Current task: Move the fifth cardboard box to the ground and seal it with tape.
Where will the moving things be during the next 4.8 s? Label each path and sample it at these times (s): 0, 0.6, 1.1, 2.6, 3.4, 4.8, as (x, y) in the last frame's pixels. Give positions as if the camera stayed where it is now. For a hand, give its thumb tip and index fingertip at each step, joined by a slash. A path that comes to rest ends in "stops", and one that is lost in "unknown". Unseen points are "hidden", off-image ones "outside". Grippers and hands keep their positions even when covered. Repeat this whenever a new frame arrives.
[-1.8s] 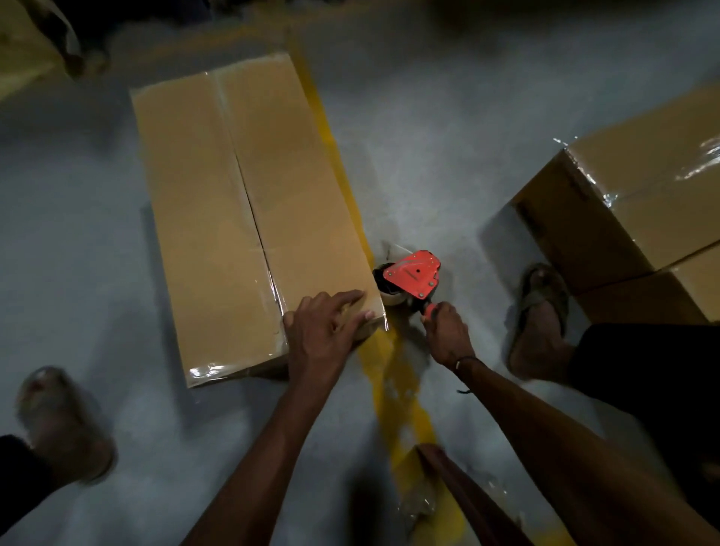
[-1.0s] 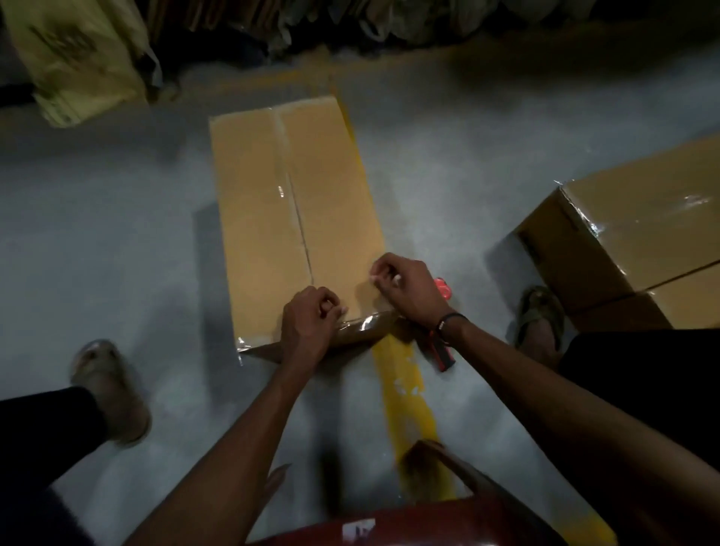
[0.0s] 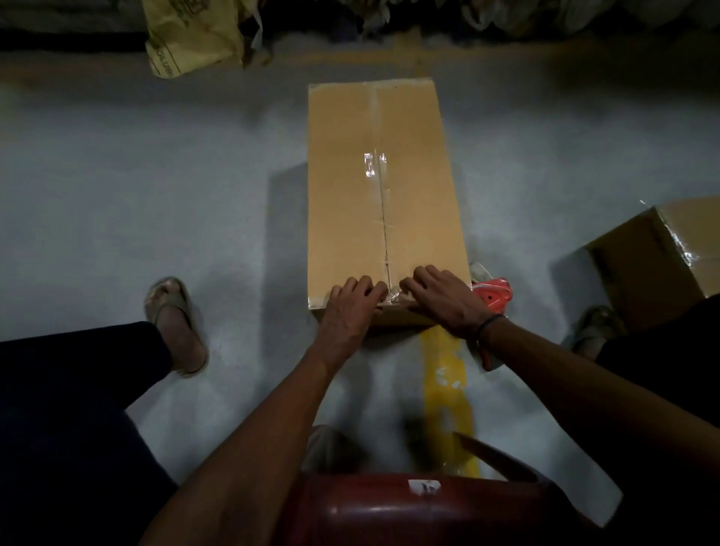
left hand: (381, 311)/(381, 295) (374, 309)/(367, 282) (316, 318)/(317, 293) (383, 314)/(335, 259) (391, 316)/(350, 270) (327, 303)/(304, 273)
right hand: (407, 304)/(408, 287) (416, 309)/(412, 280) (460, 305)/(442, 283) (415, 318)/(433, 263) (405, 317)/(430, 261) (427, 292)/(459, 257)

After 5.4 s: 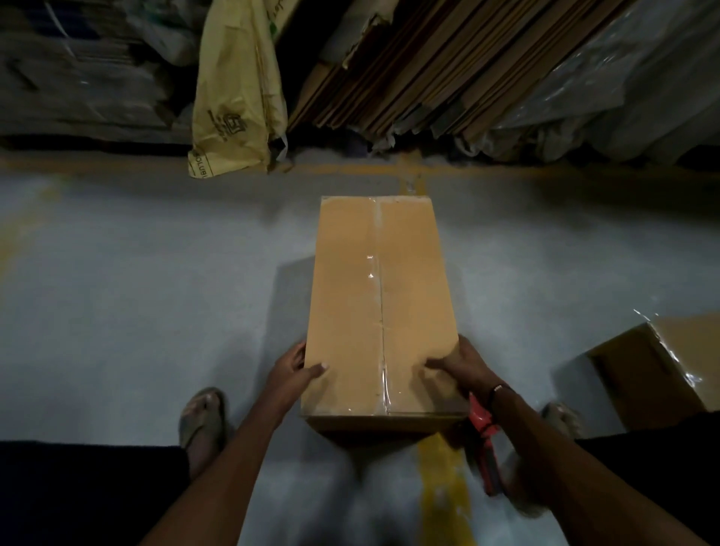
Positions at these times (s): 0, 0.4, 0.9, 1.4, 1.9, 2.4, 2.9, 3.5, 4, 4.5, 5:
taped brown cardboard box: (382, 310) (382, 308) (381, 325) (385, 307) (542, 159) outside outside outside outside outside outside
left hand: (327, 371)/(315, 346) (338, 273)/(321, 273) (326, 297)/(313, 287) (316, 286)/(294, 270) (448, 120)/(374, 69) outside outside outside outside outside outside
right hand: (418, 364)/(443, 341) (428, 280)/(443, 277) (435, 302)/(453, 291) (455, 302)/(475, 278) outside outside outside outside outside outside outside

